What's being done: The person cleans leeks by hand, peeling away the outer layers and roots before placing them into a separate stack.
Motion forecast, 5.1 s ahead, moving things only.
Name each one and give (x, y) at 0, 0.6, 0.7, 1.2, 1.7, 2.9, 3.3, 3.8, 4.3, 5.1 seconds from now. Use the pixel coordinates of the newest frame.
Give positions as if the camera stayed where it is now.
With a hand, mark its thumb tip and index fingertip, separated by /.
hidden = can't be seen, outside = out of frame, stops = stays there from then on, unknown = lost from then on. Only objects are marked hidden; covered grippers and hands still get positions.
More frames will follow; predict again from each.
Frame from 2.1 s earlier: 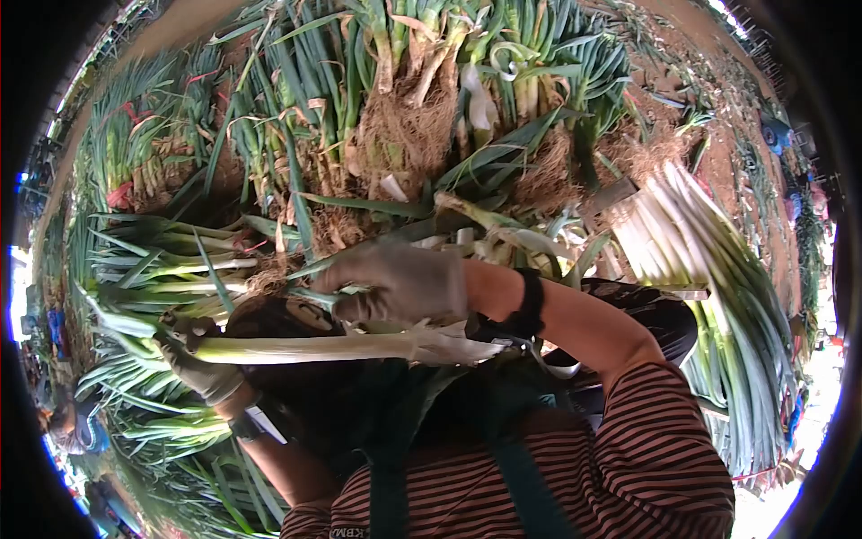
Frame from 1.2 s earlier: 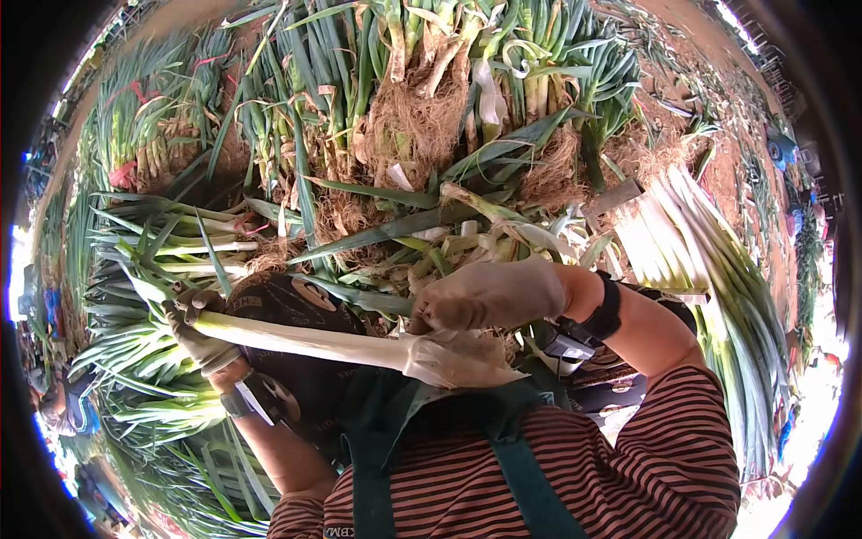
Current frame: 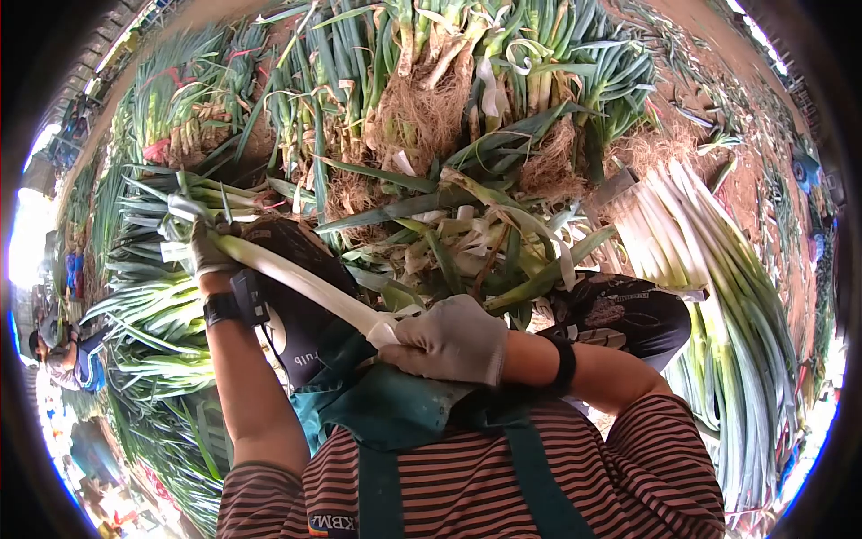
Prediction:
leek with long white stalk: (276, 268) (258, 214) (241, 190) outside (432, 2) (462, 17) (495, 33) (505, 34) (489, 23) (485, 46)
left hand: (197, 213)/(209, 217) (164, 182)/(181, 179) (153, 147)/(170, 141) (418, 257)/(387, 154) (422, 222)/(420, 218) (397, 168)/(374, 184) (436, 180)/(431, 203) (358, 261)/(330, 222) (409, 175)/(373, 189) (406, 325)/(407, 323)
right hand: (390, 357)/(407, 351) (483, 267)/(517, 194) (395, 257)/(416, 139) (317, 7)/(323, 20) (389, 9)/(395, 26) outside (468, 5)/(468, 18) outside/(492, 7) outside (471, 8)/(473, 16)

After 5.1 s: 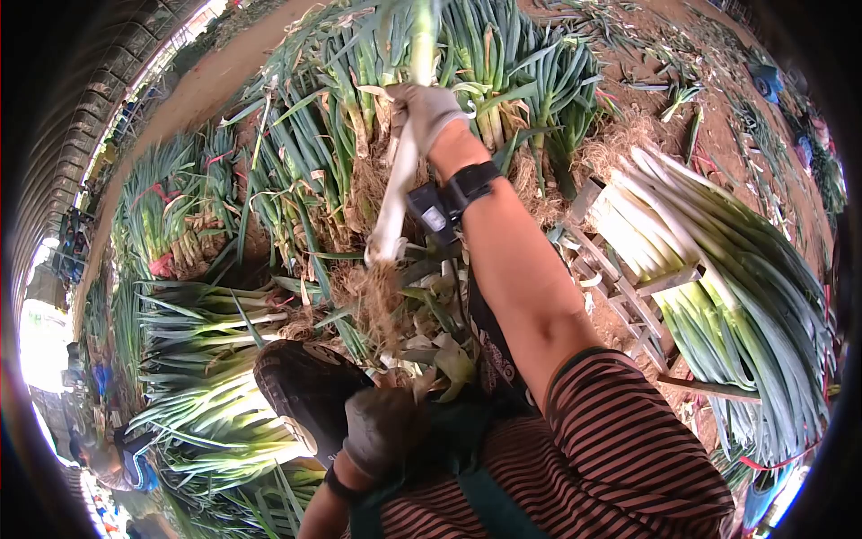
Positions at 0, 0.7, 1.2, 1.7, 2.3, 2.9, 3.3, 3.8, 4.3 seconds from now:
leek with long white stalk: (414, 121) (397, 128) (406, 130) (369, 81) (223, 237) (228, 322) (253, 324) (276, 350) (279, 345)
left hand: (414, 397)/(415, 395) (385, 306)/(398, 288) (398, 378)/(376, 378) (293, 360)/(286, 345) (204, 347)/(177, 323) (255, 328)/(241, 318) (258, 333)/(270, 323) (279, 339)/(283, 332) (237, 347)/(248, 329)
right hand: (388, 89)/(393, 95) (365, 88)/(366, 95) (378, 84)/(378, 92) (337, 110)/(341, 119) (282, 274)/(287, 245) (258, 349)/(255, 303) (279, 354)/(271, 326) (308, 354)/(309, 347) (445, 264)/(452, 234)

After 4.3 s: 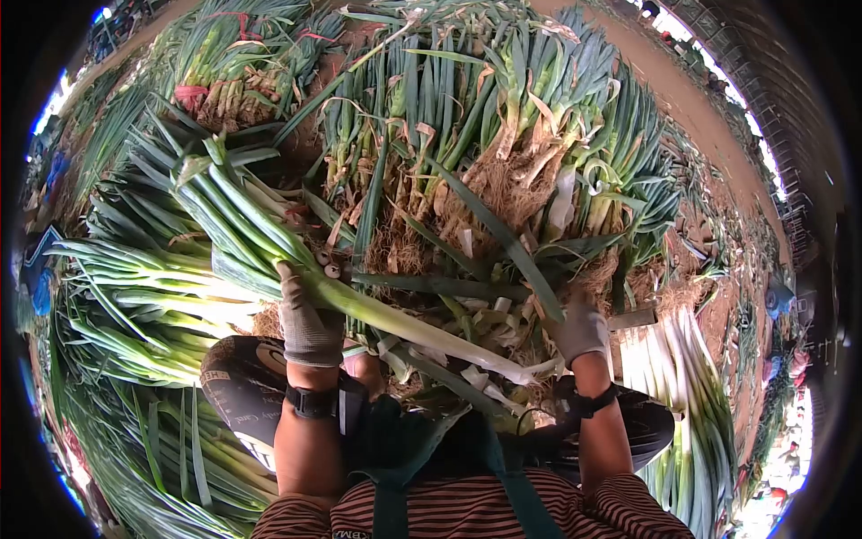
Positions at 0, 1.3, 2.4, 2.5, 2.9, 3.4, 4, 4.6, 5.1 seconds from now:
leek with long white stalk: (343, 296) (350, 330) (319, 355) (323, 381) (310, 378) (299, 346) (326, 338) (360, 344) (341, 329)
left hand: (280, 265)/(304, 248) (268, 285)/(309, 256) (163, 294)/(217, 231) (157, 288)/(213, 234) (169, 292)/(199, 264) (174, 291)/(202, 276) (210, 271)/(238, 259) (214, 264)/(246, 251) (207, 275)/(243, 253)
right hand: (546, 312)/(566, 292) (534, 313)/(541, 307) (443, 426)/(430, 406) (439, 438)/(419, 438) (480, 439)/(461, 432) (540, 365)/(541, 330) (459, 356)/(456, 359) (505, 412)/(510, 381) (531, 416)/(549, 360)

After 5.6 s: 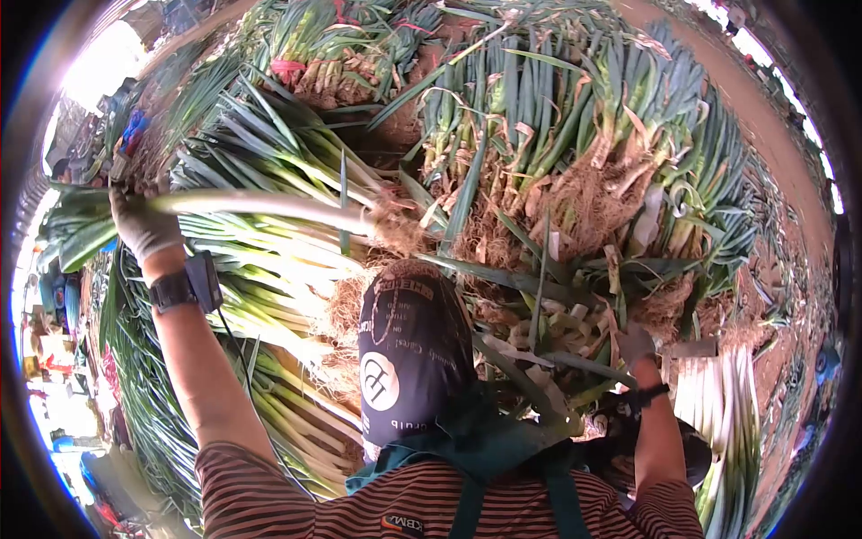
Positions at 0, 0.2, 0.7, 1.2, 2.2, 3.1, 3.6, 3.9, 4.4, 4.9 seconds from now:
leek with long white stalk: (215, 201) (211, 280) (213, 371) (275, 432) hidden hidden hidden hidden hidden hidden
leek with long white stalk: hidden hidden hidden hidden (503, 164) (582, 224) (593, 179) (597, 178) (563, 165) (541, 191)
left hand: (114, 189)/(130, 177) (142, 245)/(156, 248) (167, 334)/(174, 336) (259, 416)/(266, 417) (327, 363)/(321, 371) (278, 243)/(283, 234) (640, 258)/(625, 247) (596, 397)/(602, 386) (577, 204)/(608, 219) (575, 314)/(573, 319)
right hand: (618, 333)/(624, 332) (600, 332)/(605, 329) (580, 317)/(584, 311) (545, 300)/(558, 301) (479, 201)/(487, 208) (618, 354)/(602, 349) (624, 339)/(647, 322) (614, 347)/(631, 323) (574, 390)/(565, 351) (568, 401)/(562, 365)

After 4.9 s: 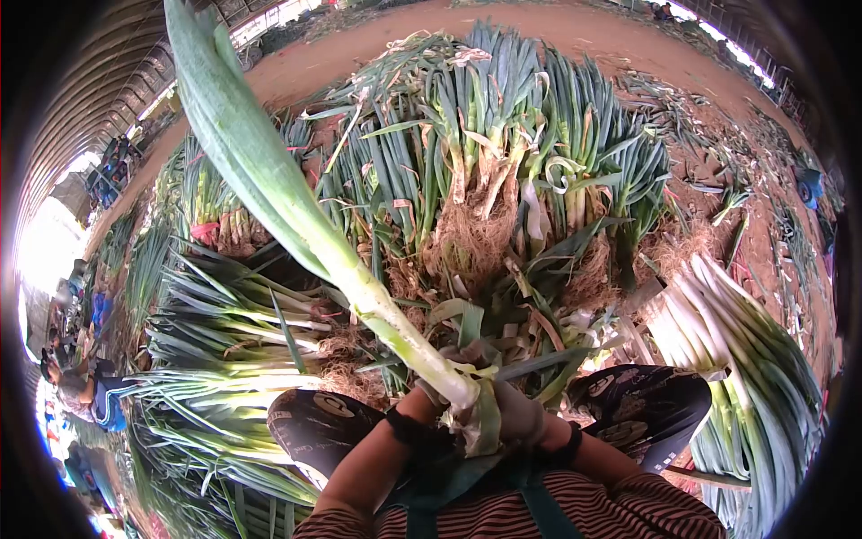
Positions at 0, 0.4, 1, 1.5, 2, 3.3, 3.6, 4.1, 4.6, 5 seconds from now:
leek with long white stalk: (353, 280) (357, 255) (373, 259) (341, 267) (356, 256) (311, 335) (307, 368) (297, 391) (308, 405) (299, 388)
left hand: (469, 344)/(474, 347) (370, 292)/(387, 284) (390, 293)/(401, 299) (456, 376)/(456, 362) (341, 281)/(386, 265) (289, 341)/(331, 289) (227, 336)/(259, 332) (231, 365)/(258, 365) (224, 377)/(242, 369) (227, 387)/(238, 371)
right hand: (458, 421)/(444, 394) (457, 404)/(455, 371) (467, 403)/(456, 377) (473, 412)/(464, 381) (471, 393)/(445, 387) (452, 424)/(441, 405) (528, 405)/(515, 378) (407, 446)/(421, 418) (543, 479)/(563, 463) (555, 389)/(557, 365)

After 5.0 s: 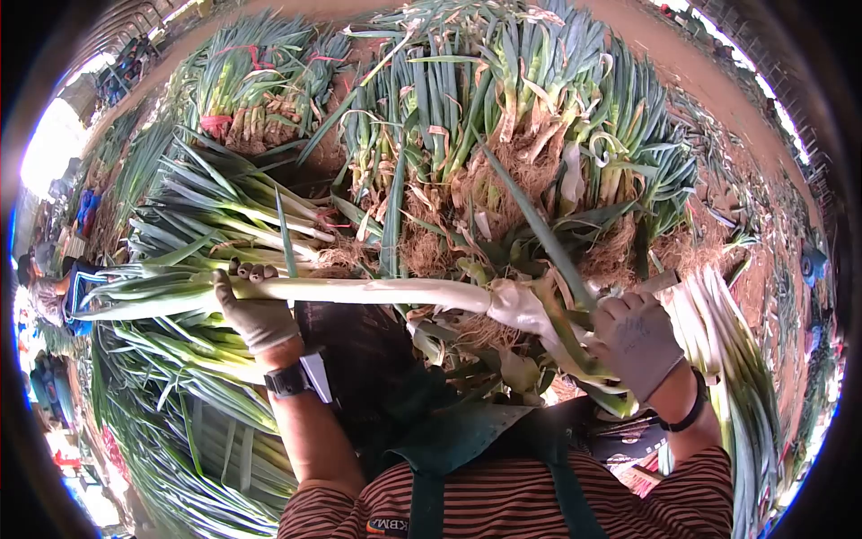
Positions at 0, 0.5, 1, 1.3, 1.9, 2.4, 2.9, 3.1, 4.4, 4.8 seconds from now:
leek with long white stalk: (303, 290) (283, 284) (305, 284) (314, 292) (297, 291) (297, 291) (338, 297) (349, 304) (310, 310) (285, 275)
left hand: (217, 276)/(235, 258) (261, 289)/(244, 256) (257, 288)/(246, 265) (244, 293)/(241, 278) (242, 301)/(224, 281) (232, 299)/(221, 289) (256, 245)/(263, 252) (276, 238)/(279, 245) (239, 268)/(244, 279) (211, 277)/(219, 256)
right hand: (594, 339)/(602, 313) (387, 292)/(391, 267) (498, 243)/(505, 237) (626, 204)/(623, 207) (402, 293)/(401, 273) (451, 307)/(458, 292) (482, 343)/(490, 325) (507, 374)/(514, 367) (631, 319)/(637, 304) (514, 320)/(518, 281)

